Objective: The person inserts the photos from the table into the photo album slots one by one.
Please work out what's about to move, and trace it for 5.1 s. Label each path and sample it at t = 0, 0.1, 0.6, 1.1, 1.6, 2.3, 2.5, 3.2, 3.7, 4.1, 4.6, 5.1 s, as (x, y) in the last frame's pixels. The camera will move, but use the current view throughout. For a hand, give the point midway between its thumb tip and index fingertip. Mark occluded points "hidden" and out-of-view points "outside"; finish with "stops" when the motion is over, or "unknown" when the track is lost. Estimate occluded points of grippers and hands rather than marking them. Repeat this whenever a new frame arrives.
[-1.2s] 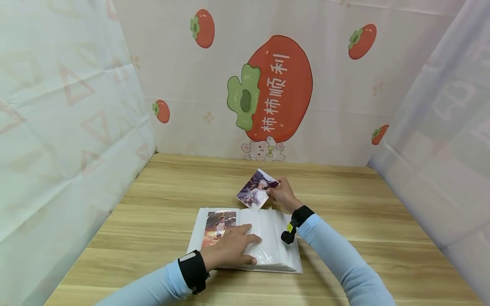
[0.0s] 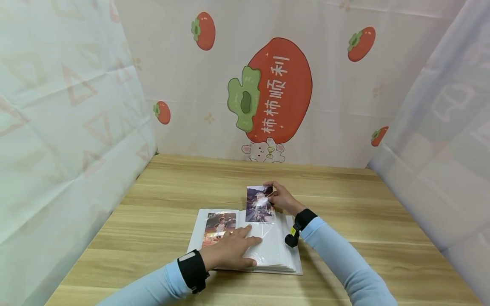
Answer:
photo of a white-haired character: (260, 204) (260, 207) (260, 211) (259, 221) (258, 231) stops
right hand: (264, 193) (264, 195) (263, 199) (260, 205) (259, 210) (258, 205) (261, 206) (285, 234) (291, 249) unknown

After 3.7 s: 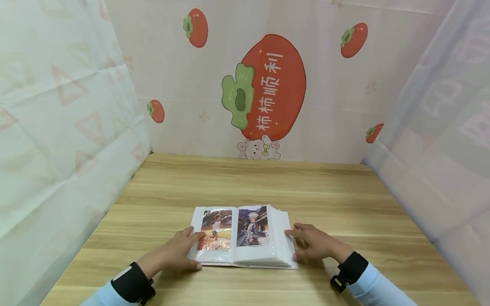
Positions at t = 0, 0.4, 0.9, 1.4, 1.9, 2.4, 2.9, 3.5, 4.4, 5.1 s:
white photo album: (239, 236) (239, 236) (239, 236) (238, 236) (240, 236) (241, 236) (241, 234) (252, 234) (263, 233) hidden
left hand: (199, 252) (199, 251) (193, 246) (192, 245) (192, 244) (190, 238) (196, 230) (221, 228) (268, 244) unknown

